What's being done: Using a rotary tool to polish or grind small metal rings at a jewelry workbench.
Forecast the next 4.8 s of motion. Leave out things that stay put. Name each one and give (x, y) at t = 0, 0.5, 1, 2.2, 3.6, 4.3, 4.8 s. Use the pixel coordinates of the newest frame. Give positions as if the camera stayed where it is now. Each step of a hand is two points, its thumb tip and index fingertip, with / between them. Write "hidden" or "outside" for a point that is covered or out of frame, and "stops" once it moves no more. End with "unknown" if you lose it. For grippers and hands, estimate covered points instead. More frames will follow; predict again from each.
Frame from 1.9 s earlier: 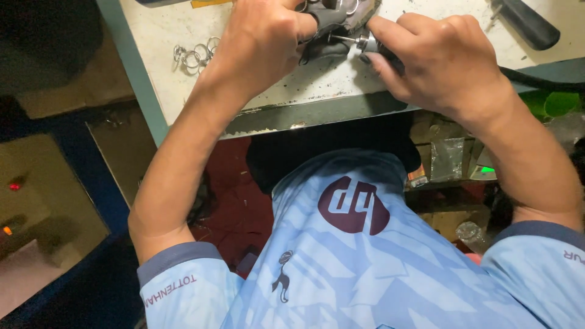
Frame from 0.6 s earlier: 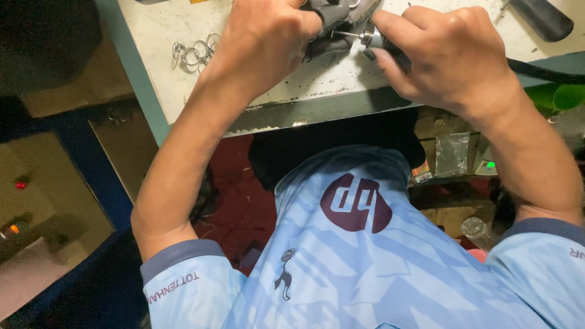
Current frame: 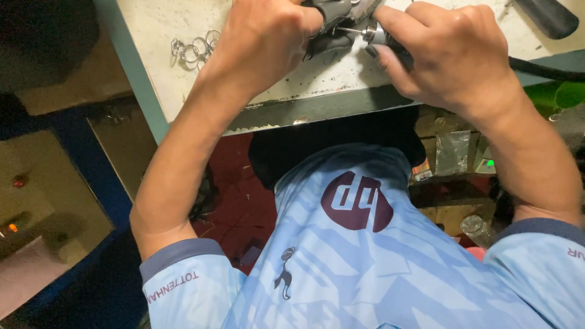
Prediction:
left hand: (274, 26)/(289, 41) (273, 27)/(285, 46) (269, 28)/(283, 47) (280, 28)/(290, 41) (300, 20)/(305, 27) (304, 16)/(301, 33) (296, 11)/(294, 31)

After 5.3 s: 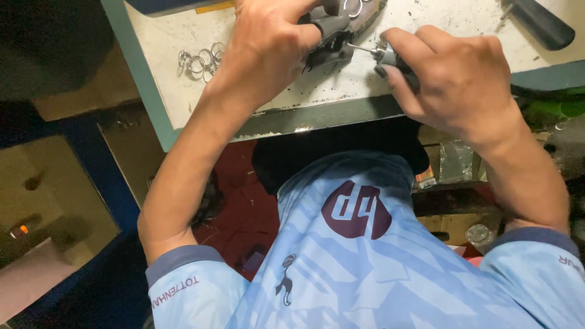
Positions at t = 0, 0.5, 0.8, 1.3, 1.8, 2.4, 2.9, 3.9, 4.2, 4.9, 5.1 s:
rotary tool handpiece with polishing wheel: (390, 57) (428, 61) (432, 59) (434, 61) (449, 90) (461, 92) (451, 112) (444, 80) (441, 67) outside outside
left hand: (289, 40)/(293, 50) (263, 58)/(250, 78) (238, 88)/(209, 64) (282, 113)/(260, 103) (376, 140)/(361, 121) (368, 128)/(363, 108) (385, 138)/(388, 88) (317, 109)/(324, 83) (312, 108)/(326, 86) (319, 95)/(309, 75) (314, 96)/(306, 78)
right hand: (388, 67)/(390, 34) (419, 62)/(421, 38) (419, 61)/(426, 40) (421, 66)/(431, 40) (413, 107)/(422, 75) (413, 115)/(427, 91) (399, 135)/(418, 116) (407, 100)/(413, 70) (419, 88)/(432, 36) outside outside

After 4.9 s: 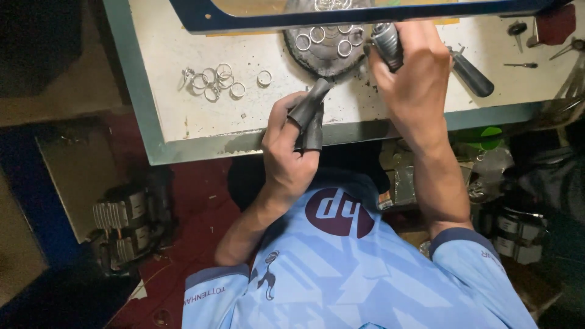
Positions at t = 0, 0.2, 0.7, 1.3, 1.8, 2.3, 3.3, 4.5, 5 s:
rotary tool handpiece with polishing wheel: (387, 40) (381, 37) (387, 29) (368, 29) (392, 32) (387, 33) (352, 51) (416, 45) (415, 44)
small silver ring: (345, 48) (345, 48) (345, 48) (345, 48) (345, 48) (351, 41) hidden (323, 69) (323, 69)
left hand: (317, 116)/(311, 98) (313, 116)/(308, 100) (311, 121)/(304, 106) (306, 126)/(300, 112) (307, 130)/(302, 119) (308, 128)/(299, 113) (297, 82)/(298, 76) (319, 74)/(314, 59) (305, 79)/(307, 71)
right hand: (374, 47)/(388, 35) (364, 38)/(376, 28) (364, 13)/(370, 5) (347, 19)/(372, 25) (357, 32)/(367, 30) (360, 32)/(366, 33) (332, 62)/(333, 24) (411, 50)/(419, 58) (411, 49)/(421, 33)

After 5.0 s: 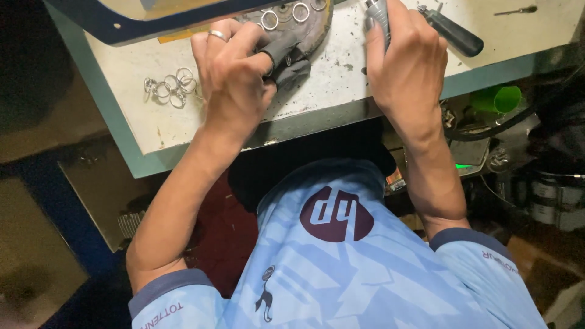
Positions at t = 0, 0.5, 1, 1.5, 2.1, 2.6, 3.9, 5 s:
rotary tool handpiece with polishing wheel: (378, 16) (377, 16) (374, 52) (332, 66) stops
left hand: (271, 74)/(268, 66) (273, 79)/(271, 60) (271, 73)/(267, 60) (255, 52)/(258, 61) (257, 64)/(254, 64) (256, 70)/(254, 69) (261, 53)/(251, 69) (256, 67)/(244, 70)
right hand: (375, 24)/(383, 4) (374, 22)/(380, 19) (365, 58)/(372, 37) (332, 78)/(335, 52) (330, 79)/(335, 51) (334, 78)/(335, 50) (330, 78)/(337, 51) (329, 80)/(336, 53)

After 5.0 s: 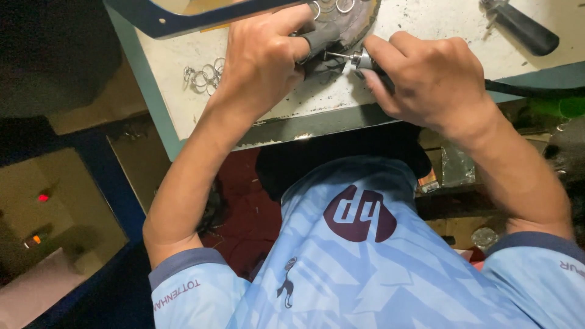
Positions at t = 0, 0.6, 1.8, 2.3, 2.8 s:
rotary tool handpiece with polishing wheel: (368, 61) (368, 61) (369, 60) (368, 60) (388, 60)
left hand: (291, 58)/(279, 62) (289, 60)/(283, 61) (287, 61)/(277, 59) (289, 58)/(287, 59) (292, 44)/(291, 55)
right hand: (367, 74)/(378, 46) (369, 75)/(380, 47) (370, 73)/(378, 42) (369, 72)/(381, 45) (386, 72)/(391, 42)

